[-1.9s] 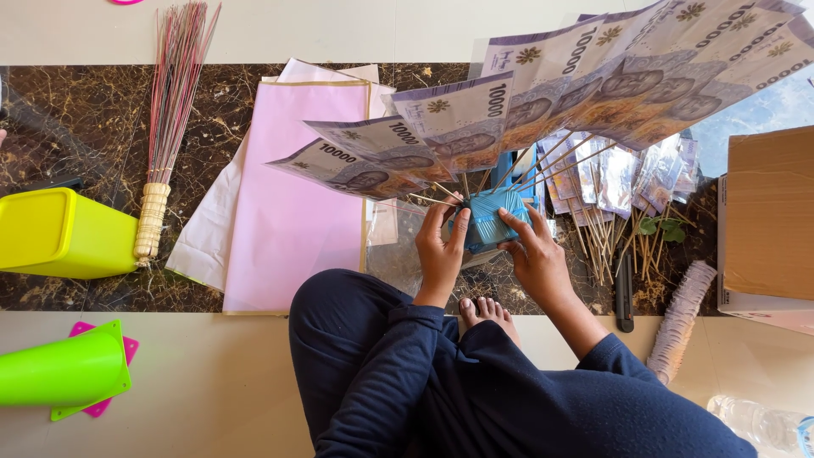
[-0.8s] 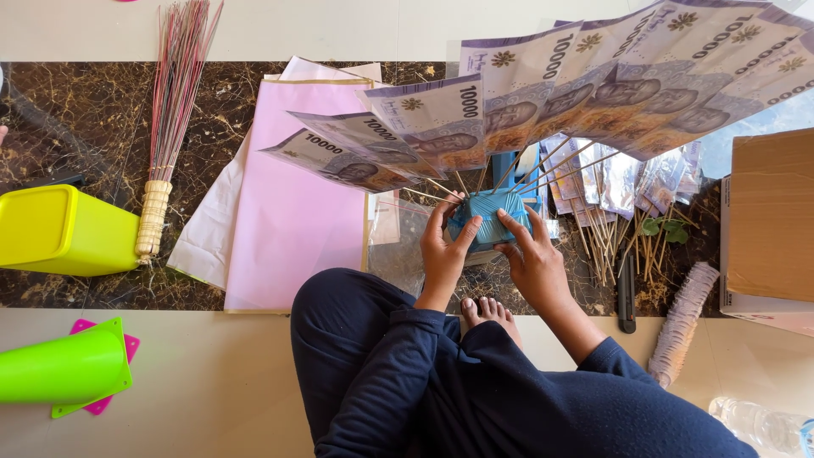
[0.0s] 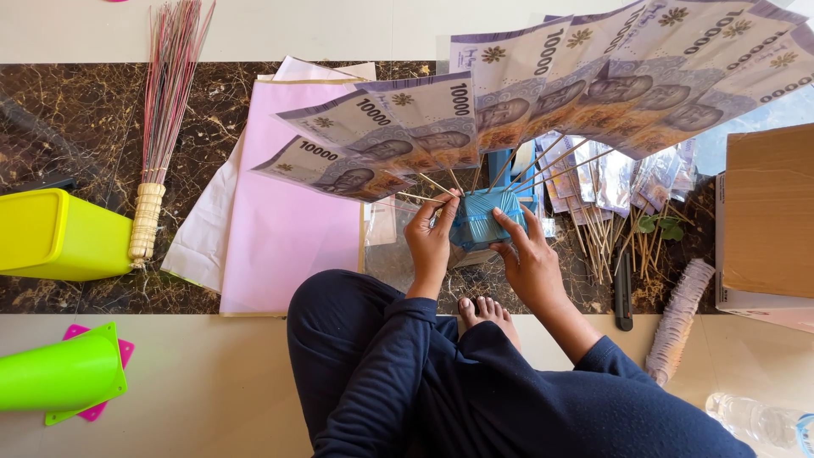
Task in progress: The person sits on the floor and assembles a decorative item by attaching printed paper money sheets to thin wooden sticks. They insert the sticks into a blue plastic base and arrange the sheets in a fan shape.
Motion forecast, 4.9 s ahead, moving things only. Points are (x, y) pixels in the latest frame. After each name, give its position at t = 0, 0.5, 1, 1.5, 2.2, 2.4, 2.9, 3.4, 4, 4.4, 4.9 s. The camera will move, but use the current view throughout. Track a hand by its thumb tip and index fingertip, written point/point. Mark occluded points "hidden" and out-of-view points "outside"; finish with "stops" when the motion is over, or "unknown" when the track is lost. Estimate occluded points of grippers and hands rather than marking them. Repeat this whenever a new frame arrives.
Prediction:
left hand: (457, 198)/(458, 193) (457, 199)/(457, 193) (464, 200)/(455, 186) (466, 196)/(461, 192) (465, 198)/(457, 187) (459, 199)/(456, 190) (458, 198)/(457, 190) (454, 202)/(452, 195) (450, 203)/(451, 199) (450, 203)/(452, 202) (448, 209)/(440, 190)

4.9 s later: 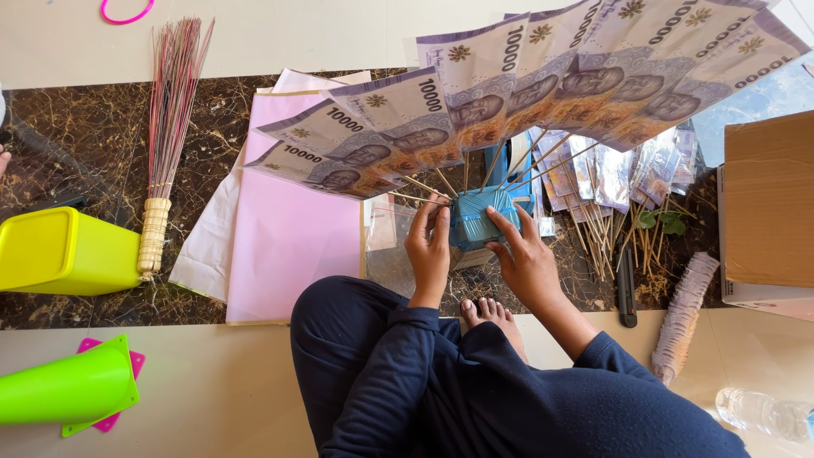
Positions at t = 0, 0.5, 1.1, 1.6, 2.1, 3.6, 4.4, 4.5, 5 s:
purple banknote on a short stick: hidden hidden (625, 178) (632, 171) (638, 174) (733, 179) (720, 172) (744, 187) (744, 187)
left hand: (443, 211)/(435, 193) (480, 229)/(440, 203) (477, 230)/(445, 206) (475, 230)/(446, 207) (477, 230)/(454, 209) (485, 232)/(451, 206) stops
right hand: (489, 243)/(490, 208) (487, 249)/(513, 207) (600, 261)/(609, 250) (639, 239)/(633, 239) (675, 238)/(665, 241) (553, 213)/(554, 210) (641, 268)/(644, 262) (643, 265)/(648, 257) (624, 252)/(626, 253)

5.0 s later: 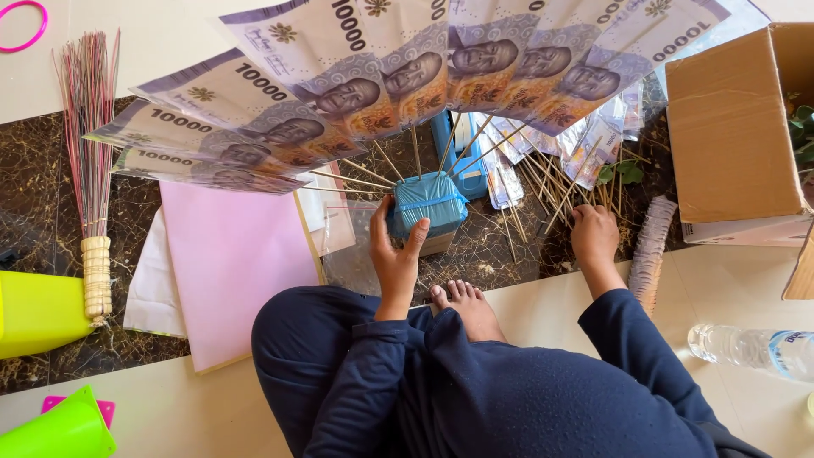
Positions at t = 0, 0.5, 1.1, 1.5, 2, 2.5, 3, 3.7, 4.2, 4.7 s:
purple banknote on a stick: hidden hidden (558, 137) (550, 141) (620, 116) (770, 41) (701, 113) (725, 165) (768, 165) (762, 205)
right hand: (577, 209)/(580, 210) (558, 210)/(559, 215) (603, 210)/(598, 214) (608, 206)/(600, 205) (647, 218)/(646, 218) (630, 230)/(625, 188) (592, 203)/(586, 201) (538, 195)/(532, 194) (711, 155)/(717, 139) (606, 190)/(595, 185)

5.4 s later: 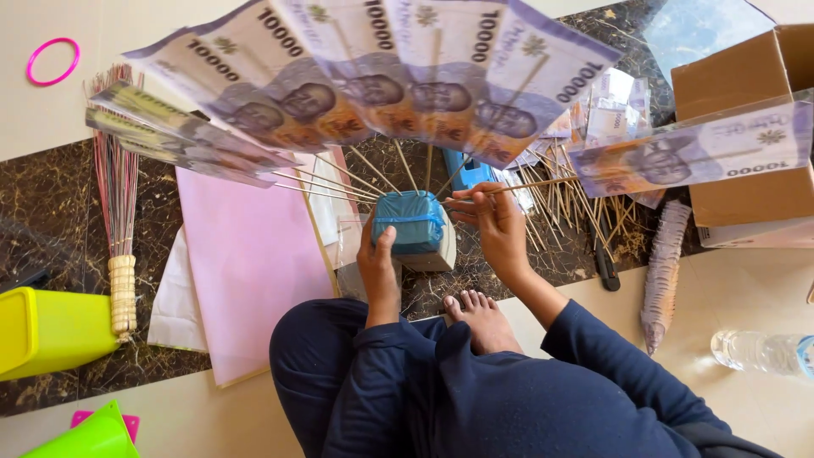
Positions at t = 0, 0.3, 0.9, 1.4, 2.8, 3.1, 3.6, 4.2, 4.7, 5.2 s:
blue wrapped base with fan of banknotes: (408, 221) (403, 223) (404, 225) (409, 226) (419, 228) (421, 227) (421, 228) (422, 228) (425, 227) (431, 228)
purple banknote on a stick: (674, 155) (671, 153) (673, 144) (663, 140) (663, 165) (653, 158) (650, 173) (654, 169) (659, 172) (654, 181)
left hand: (390, 222)/(376, 202) (384, 227)/(372, 206) (385, 229)/(374, 211) (392, 228)/(384, 207) (404, 232)/(389, 207) (405, 232)/(390, 208) (406, 232)/(391, 207) (408, 232)/(391, 206) (412, 235)/(393, 208) (418, 235)/(397, 207)
right hand: (480, 193)/(471, 194) (463, 198)/(456, 200) (461, 197)/(455, 200) (463, 196)/(456, 200) (461, 201)/(455, 208) (463, 204)/(458, 208) (457, 205)/(451, 209) (458, 206)/(454, 210) (462, 211)/(460, 198) (494, 223)/(500, 200)

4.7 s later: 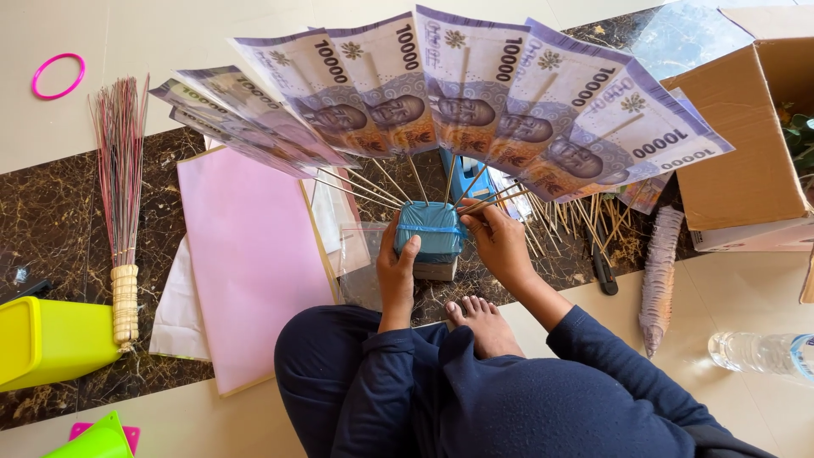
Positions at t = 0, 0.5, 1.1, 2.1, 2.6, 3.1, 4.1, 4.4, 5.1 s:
blue wrapped base with fan of banknotes: (429, 232) (435, 232) (432, 235) (434, 236) (434, 236) (441, 238) (426, 249) (419, 257) (448, 247)
purple banknote on a stick: hidden hidden hidden (582, 220) (635, 200) (777, 97) (214, 339) (207, 317) (326, 271)
left hand: (416, 239)/(397, 213) (422, 239)/(401, 213) (421, 244)/(400, 218) (423, 244)/(403, 218) (420, 244)/(405, 218) (435, 251)/(407, 225) (374, 296)/(380, 289) (345, 272)/(352, 263) (406, 248)/(407, 240)
right hand: (464, 216)/(462, 203) (495, 228)/(501, 206) (602, 230)/(597, 222) (576, 246)/(583, 239) (629, 222)/(636, 213) (691, 190)/(710, 172) (396, 310)/(388, 293) (423, 277)/(437, 239) (454, 264)/(474, 237)

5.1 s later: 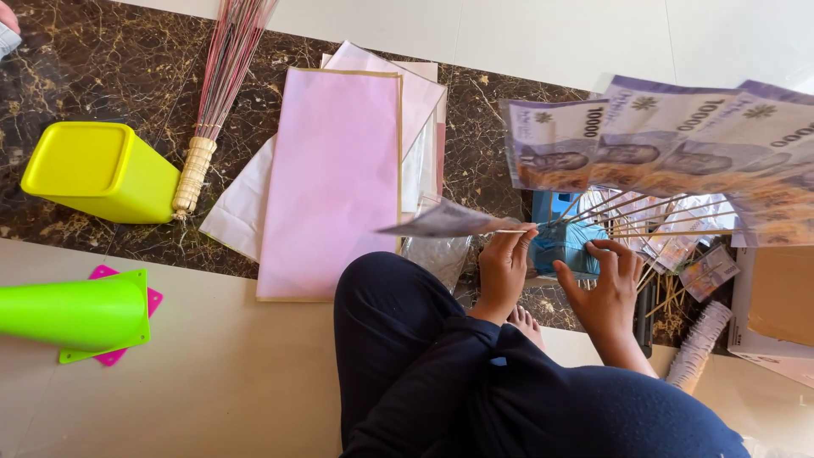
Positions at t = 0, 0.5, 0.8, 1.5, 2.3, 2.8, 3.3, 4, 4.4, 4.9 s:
blue wrapped base with fan of banknotes: (566, 248) (556, 244) (563, 242) (588, 246) (570, 241) (567, 241) (568, 241) (597, 233) stops
purple banknote on a stick: (443, 223) (442, 227) (474, 255) (704, 143) (687, 135) (674, 133) (667, 143) (645, 177) (659, 185) (633, 191)
left hand: (533, 233)/(537, 226) (526, 237)/(528, 227) (543, 244)/(549, 235) (578, 237)/(605, 221) (572, 264)/(564, 247) (569, 265)/(561, 248) (569, 265)/(562, 247) (605, 233)/(606, 222) (610, 230)/(612, 227) (603, 230)/(603, 230)
right hand: (555, 266)/(588, 250) (533, 265)/(565, 245) (534, 269)/(564, 246) (581, 242)/(582, 238) (576, 232)/(576, 231) (572, 233)/(573, 233) (571, 234)/(571, 237) stops

